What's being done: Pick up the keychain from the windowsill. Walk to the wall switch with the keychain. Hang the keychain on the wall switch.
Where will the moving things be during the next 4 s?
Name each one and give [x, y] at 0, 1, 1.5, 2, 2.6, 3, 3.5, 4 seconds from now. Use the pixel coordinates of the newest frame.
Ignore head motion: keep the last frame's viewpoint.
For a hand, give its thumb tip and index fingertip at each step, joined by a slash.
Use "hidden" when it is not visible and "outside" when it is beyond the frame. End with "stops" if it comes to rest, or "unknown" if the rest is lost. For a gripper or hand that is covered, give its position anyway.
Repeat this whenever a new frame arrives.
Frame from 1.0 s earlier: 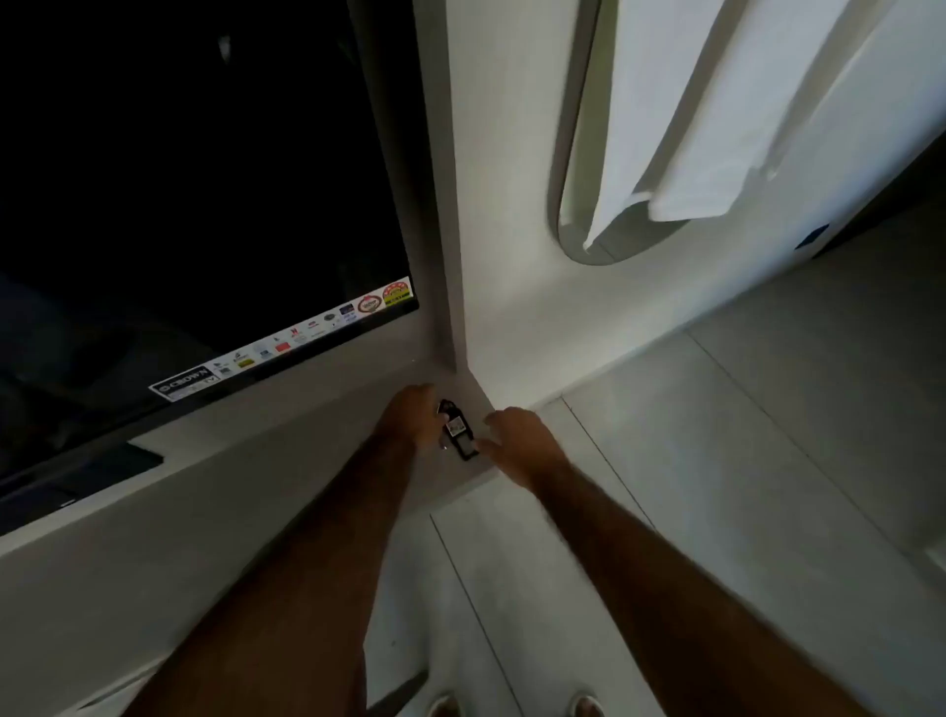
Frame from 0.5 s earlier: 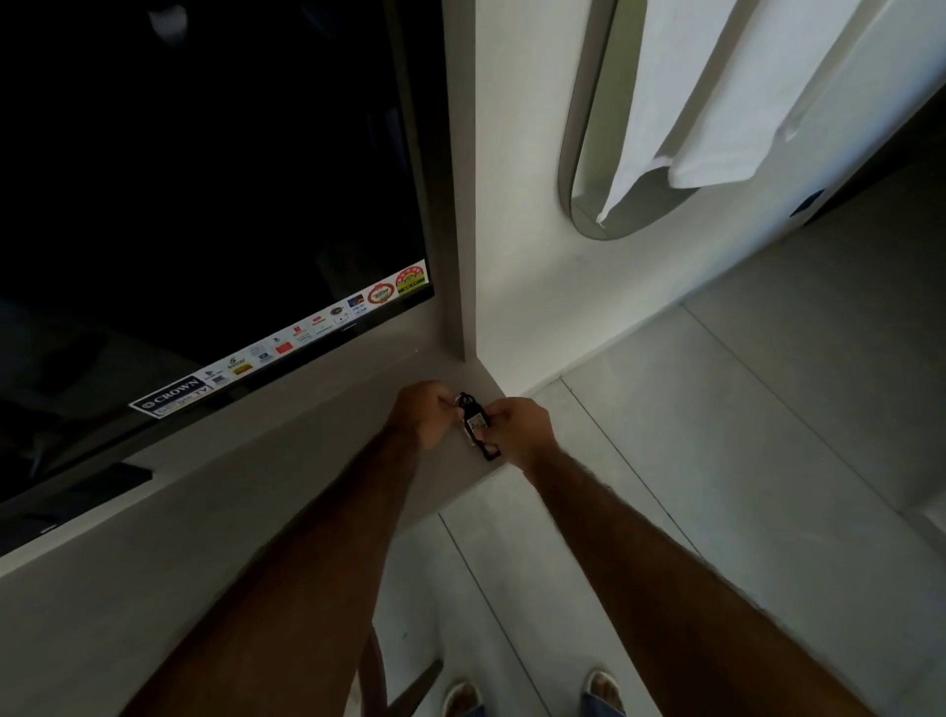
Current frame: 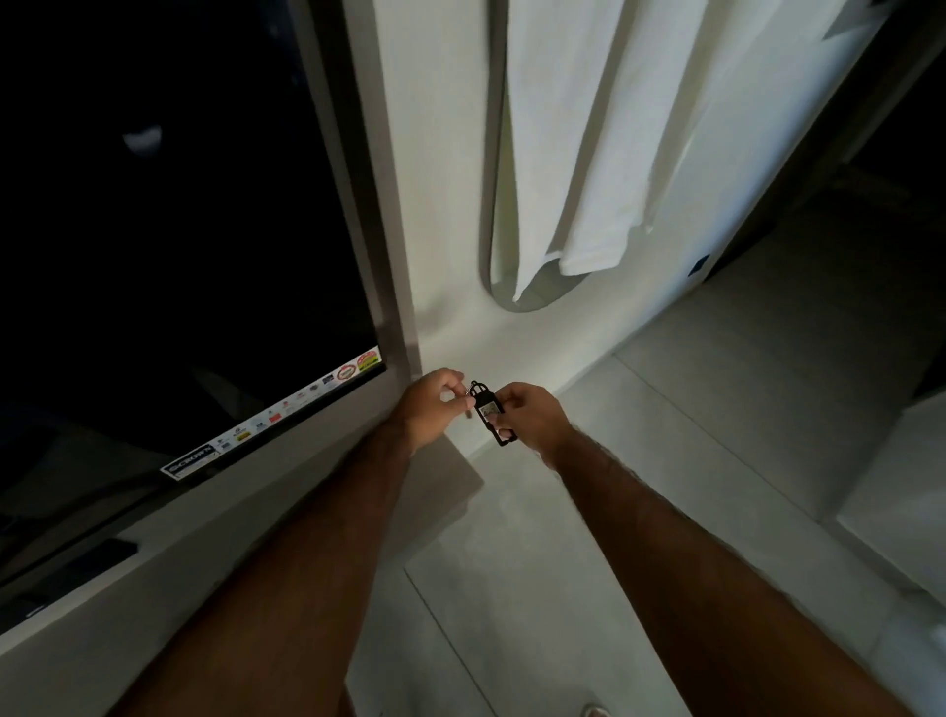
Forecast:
keychain with black tag and keys: [491, 412] [875, 179] [939, 88] outside outside outside outside outside
left hand: [465, 408]/[459, 406] [845, 165]/[820, 160] [922, 78]/[912, 68] [937, 7]/outside outside outside outside outside
right hand: [497, 429]/[498, 416] [860, 190]/[855, 180] [926, 96]/[922, 91] outside outside outside outside outside

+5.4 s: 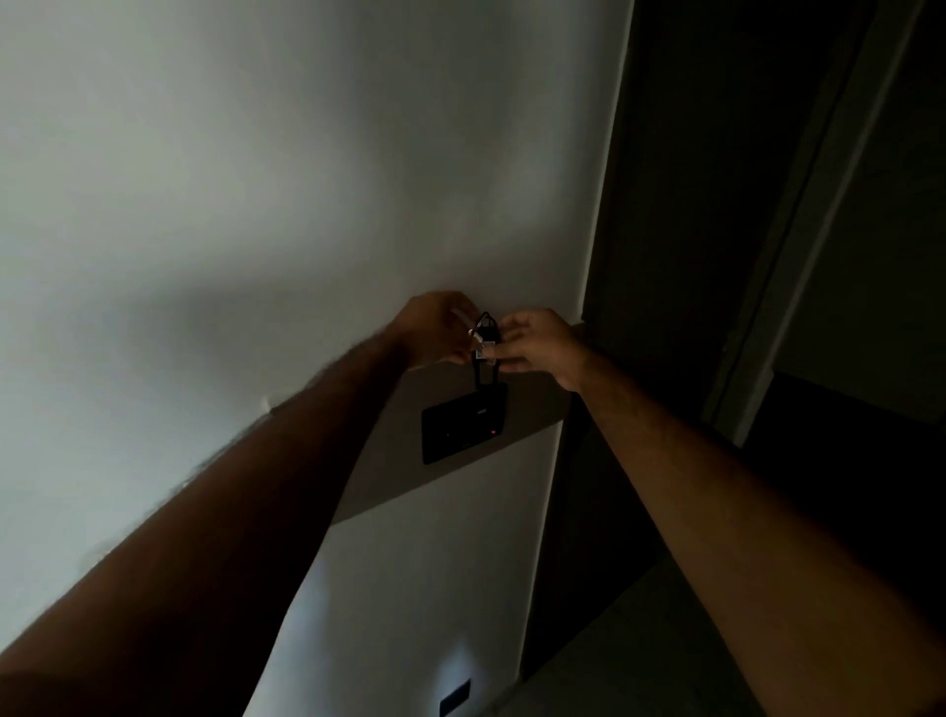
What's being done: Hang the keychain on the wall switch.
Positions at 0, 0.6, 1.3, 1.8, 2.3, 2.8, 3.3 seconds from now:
keychain with black tag and keys: [485, 344] [491, 361] [482, 373] [477, 387] [473, 387] [481, 387] [482, 393]
left hand: [466, 349]/[472, 329] [469, 268]/[449, 253] [441, 288]/[408, 223] stops
right hand: [488, 358]/[491, 338] [496, 375]/[494, 356] [493, 391]/[485, 372] [489, 404]/[472, 370] [485, 391]/[470, 366] [497, 391]/[482, 369] [494, 394]/[483, 373]

